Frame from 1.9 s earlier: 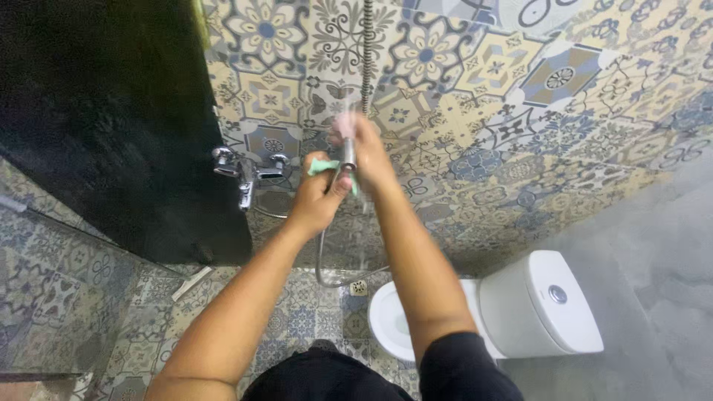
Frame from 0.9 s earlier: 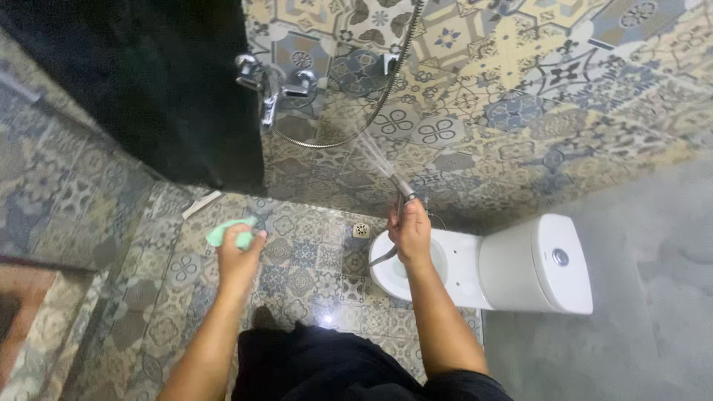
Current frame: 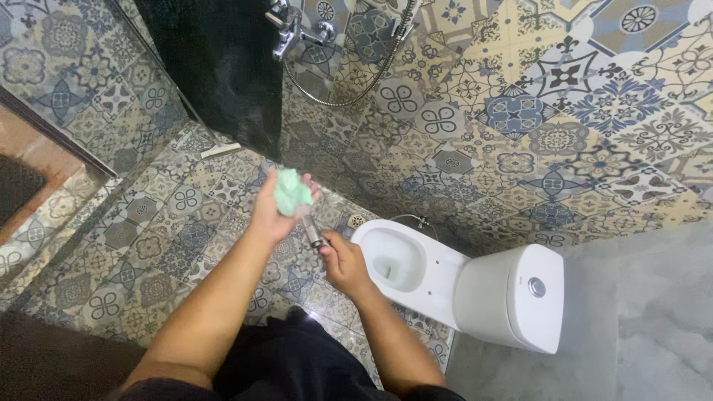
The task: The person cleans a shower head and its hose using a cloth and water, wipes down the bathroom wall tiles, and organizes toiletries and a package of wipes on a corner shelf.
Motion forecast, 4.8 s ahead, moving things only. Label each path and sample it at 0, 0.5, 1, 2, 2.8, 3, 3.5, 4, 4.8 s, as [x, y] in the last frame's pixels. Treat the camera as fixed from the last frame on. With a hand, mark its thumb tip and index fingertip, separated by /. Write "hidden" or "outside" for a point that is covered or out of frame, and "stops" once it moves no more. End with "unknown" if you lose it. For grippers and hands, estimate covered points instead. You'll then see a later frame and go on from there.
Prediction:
chrome handheld sprayer with hose: [314, 234] [349, 211] [285, 206] [387, 153] [382, 145] [385, 137] [379, 129] [401, 113] [294, 109]
green cleaning cloth: [292, 192] [272, 171] [206, 159] [333, 87] [383, 71] [369, 69] [395, 80] [393, 99] [258, 108]
left hand: [268, 170]/[294, 172] [268, 150]/[273, 162] [207, 141]/[209, 142] [333, 98]/[326, 73] [368, 72]/[370, 63] [370, 71]/[365, 70] [396, 85]/[398, 74] [390, 105]/[397, 97] [248, 103]/[253, 104]
right hand: [323, 245]/[319, 237] [346, 224]/[340, 220] [286, 222]/[287, 217] [389, 162]/[380, 166] [386, 154]/[380, 156] [385, 147]/[378, 145] [378, 135]/[371, 137] [388, 123]/[404, 115] [283, 114]/[294, 108]

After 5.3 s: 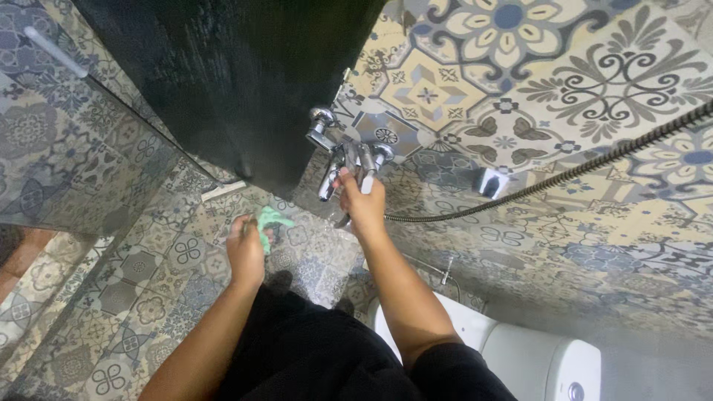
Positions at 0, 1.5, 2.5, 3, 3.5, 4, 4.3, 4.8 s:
chrome handheld sprayer with hose: [367, 182] [290, 183] [416, 238] [480, 263] [485, 257] [462, 241] [443, 244] [422, 237]
green cleaning cloth: [269, 224] [266, 271] [357, 233] [480, 178] [461, 177] [436, 192] [417, 168] [405, 165]
left hand: [253, 222]/[259, 218] [251, 275]/[257, 273] [365, 236]/[354, 224] [463, 206]/[470, 203] [462, 187]/[463, 172] [425, 173]/[440, 179] [426, 187]/[423, 185] [404, 160]/[403, 161]
right hand: [344, 171]/[340, 183] [285, 200]/[283, 188] [405, 232]/[412, 242] [472, 250]/[470, 264] [478, 245]/[474, 258] [454, 238]/[453, 236] [437, 243]/[438, 243] [419, 236]/[423, 236]

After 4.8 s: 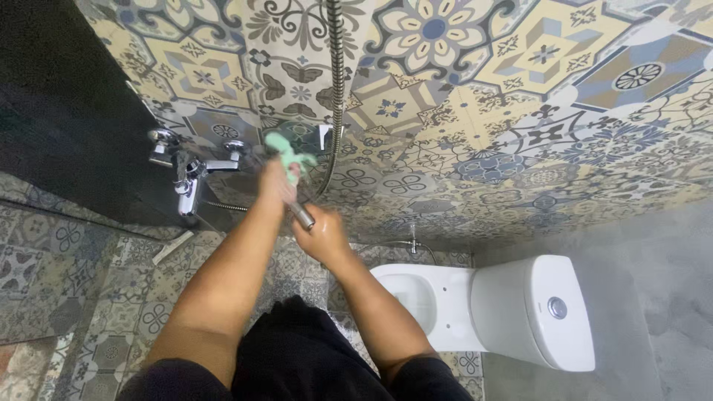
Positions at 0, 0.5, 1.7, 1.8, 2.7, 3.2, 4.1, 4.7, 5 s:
chrome handheld sprayer with hose: [303, 217] [298, 213] [240, 273] [252, 260] [238, 239] [234, 227] [246, 215] [250, 214] [230, 198]
green cleaning cloth: [287, 156] [278, 175] [232, 243] [218, 249] [162, 208] [186, 215] [174, 197] [179, 210] [182, 213]
left hand: [283, 151]/[284, 154] [280, 160]/[283, 159] [233, 235]/[235, 231] [220, 239]/[220, 234] [167, 196]/[166, 166] [196, 199]/[199, 203] [187, 185]/[179, 164] [185, 197]/[183, 176] [187, 204]/[182, 181]
right hand: [298, 218]/[304, 216] [293, 218]/[296, 216] [241, 276]/[249, 271] [250, 263]/[257, 264] [227, 241]/[232, 239] [228, 226]/[238, 228] [232, 218]/[241, 217] [245, 217]/[251, 211] [220, 208]/[228, 201]

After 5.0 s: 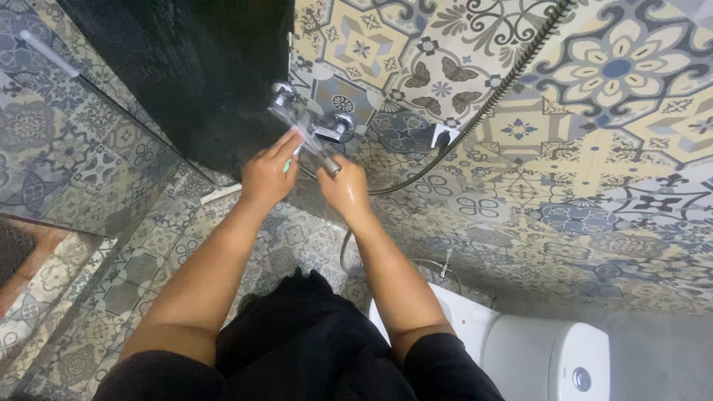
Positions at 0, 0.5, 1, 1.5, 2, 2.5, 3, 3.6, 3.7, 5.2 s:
chrome handheld sprayer with hose: [330, 166] [328, 195] [328, 226] [420, 367] [509, 327] [518, 144] [518, 128] [522, 170] [505, 197] [237, 219]
green cleaning cloth: [287, 165] [201, 214] [209, 232] [265, 262] [309, 241] [302, 236] [277, 223] [248, 191] [248, 191] [169, 281]
left hand: [293, 159]/[299, 136] [206, 200]/[202, 200] [206, 219]/[211, 216] [267, 246]/[272, 245] [312, 229]/[317, 227] [305, 222]/[307, 219] [281, 201]/[284, 205] [250, 165]/[248, 171] [246, 167]/[246, 175] [161, 272]/[171, 271]
right hand: [319, 172]/[326, 168] [321, 199]/[327, 196] [309, 224]/[316, 224] [488, 378]/[484, 362] [589, 338]/[556, 316] [520, 151]/[494, 149] [527, 136]/[499, 134] [516, 165]/[502, 173] [483, 185]/[475, 192] [237, 220]/[244, 220]

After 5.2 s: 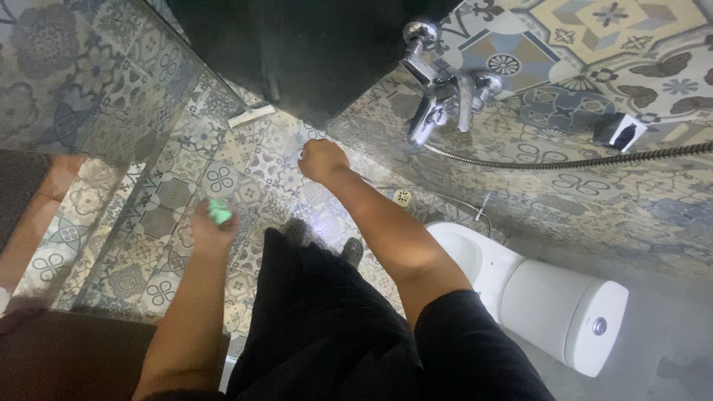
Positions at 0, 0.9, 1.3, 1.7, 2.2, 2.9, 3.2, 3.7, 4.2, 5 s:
chrome handheld sprayer with hose: [302, 157] [378, 200] [421, 221] [529, 225] [703, 112] [674, 90] hidden hidden hidden hidden
green cleaning cloth: [218, 212] [311, 202] [340, 207] [368, 196] [382, 180] [491, 294] [524, 370] outside outside outside
left hand: [209, 202]/[220, 201] [309, 183]/[314, 189] [342, 189]/[344, 193] [370, 180]/[376, 189] [382, 165]/[388, 167] [489, 285]/[498, 271] [505, 343]/[510, 338] outside outside outside
right hand: [304, 159]/[308, 158] [380, 201]/[381, 202] [421, 222]/[421, 224] [519, 215]/[513, 211] [690, 93]/[681, 86] [492, 300]/[502, 287] [528, 377]/[533, 369] outside outside unknown

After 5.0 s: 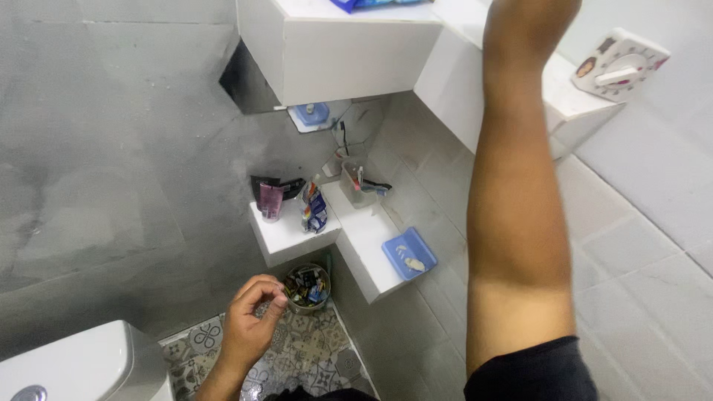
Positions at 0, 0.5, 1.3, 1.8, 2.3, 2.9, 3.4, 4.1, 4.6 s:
green cleaning cloth: [405, 134] [437, 27] hidden hidden hidden hidden hidden [339, 26] [339, 26]
blue and silver refill pouch: [313, 207] [313, 207] [313, 207] [313, 207] [313, 207] [313, 207] [313, 207] [243, 258] [409, 70]
left hand: [283, 298]/[280, 298] [276, 314]/[277, 319] [247, 359]/[238, 366] outside outside outside outside outside/[209, 396] [297, 285]/[296, 223]

